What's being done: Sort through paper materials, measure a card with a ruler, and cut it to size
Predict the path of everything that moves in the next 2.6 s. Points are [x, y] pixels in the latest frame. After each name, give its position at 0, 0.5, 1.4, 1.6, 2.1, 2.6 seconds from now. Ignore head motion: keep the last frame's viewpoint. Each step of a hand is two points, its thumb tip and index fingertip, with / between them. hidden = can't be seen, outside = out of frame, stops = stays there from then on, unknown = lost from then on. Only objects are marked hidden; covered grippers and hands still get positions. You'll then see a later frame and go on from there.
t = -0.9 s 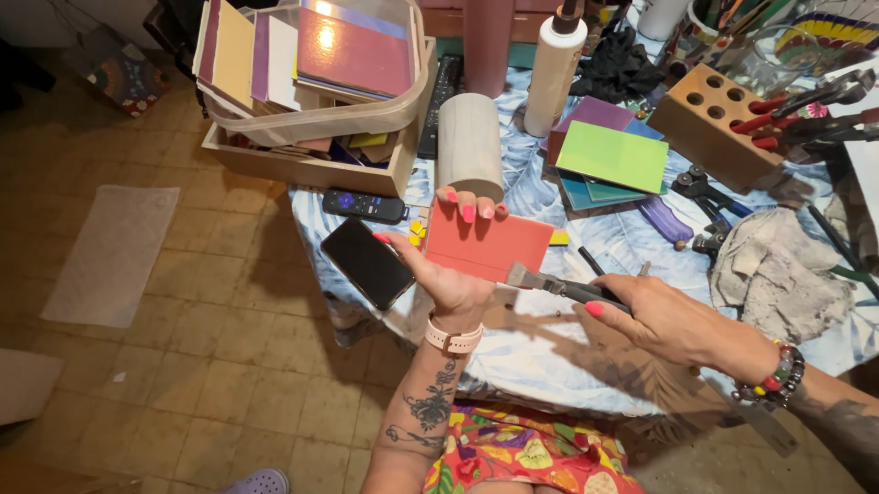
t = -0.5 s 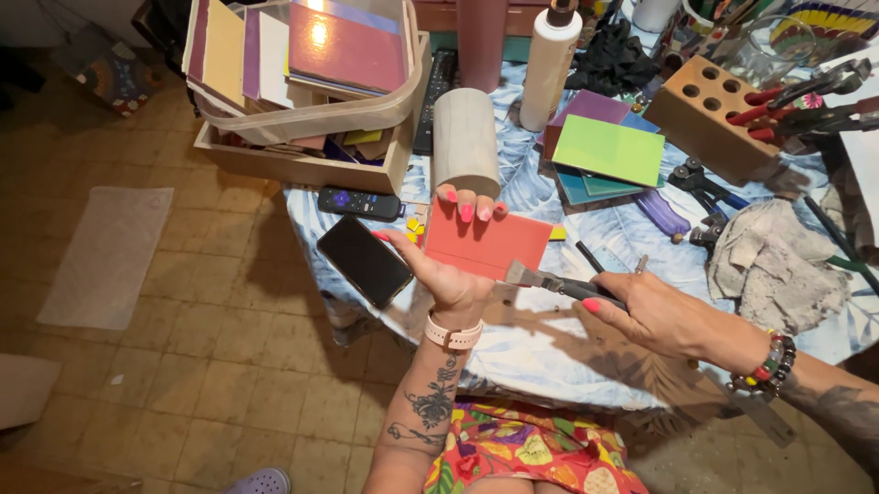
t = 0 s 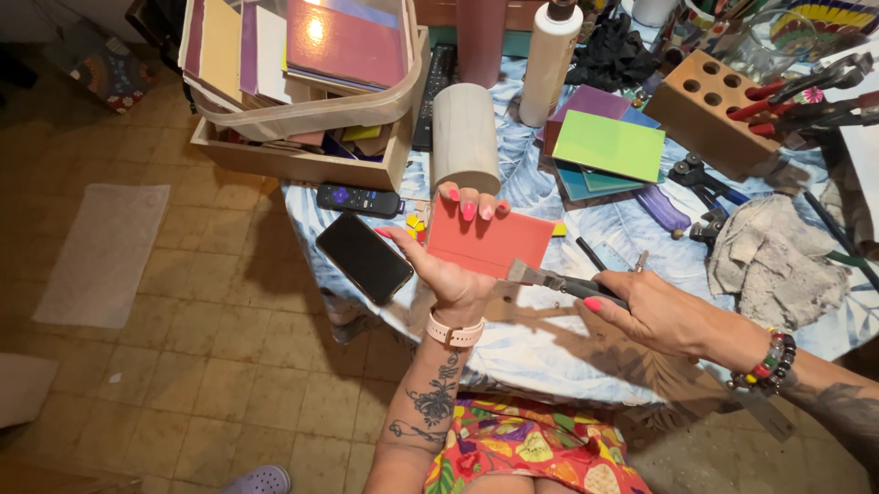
coral red rectangular sheet: [490, 240] [492, 234] [574, 277] [621, 261] [603, 270] [625, 274]
black-handled metal pliers: [560, 283] [564, 284] [654, 246] [704, 248] [688, 256] [715, 266]
narrow coral red strip: hidden hidden [543, 305] [521, 292] [540, 236] hidden
left hand: [384, 229]/[451, 208] [387, 226]/[454, 192] [481, 232]/[534, 211] [465, 219]/[506, 216] [513, 169]/[532, 193] [563, 206]/[541, 197]
right hand: [587, 300]/[608, 313] [595, 316]/[603, 289] [612, 292]/[648, 310] [653, 281]/[684, 305] [631, 286]/[659, 308] [655, 296]/[680, 317]

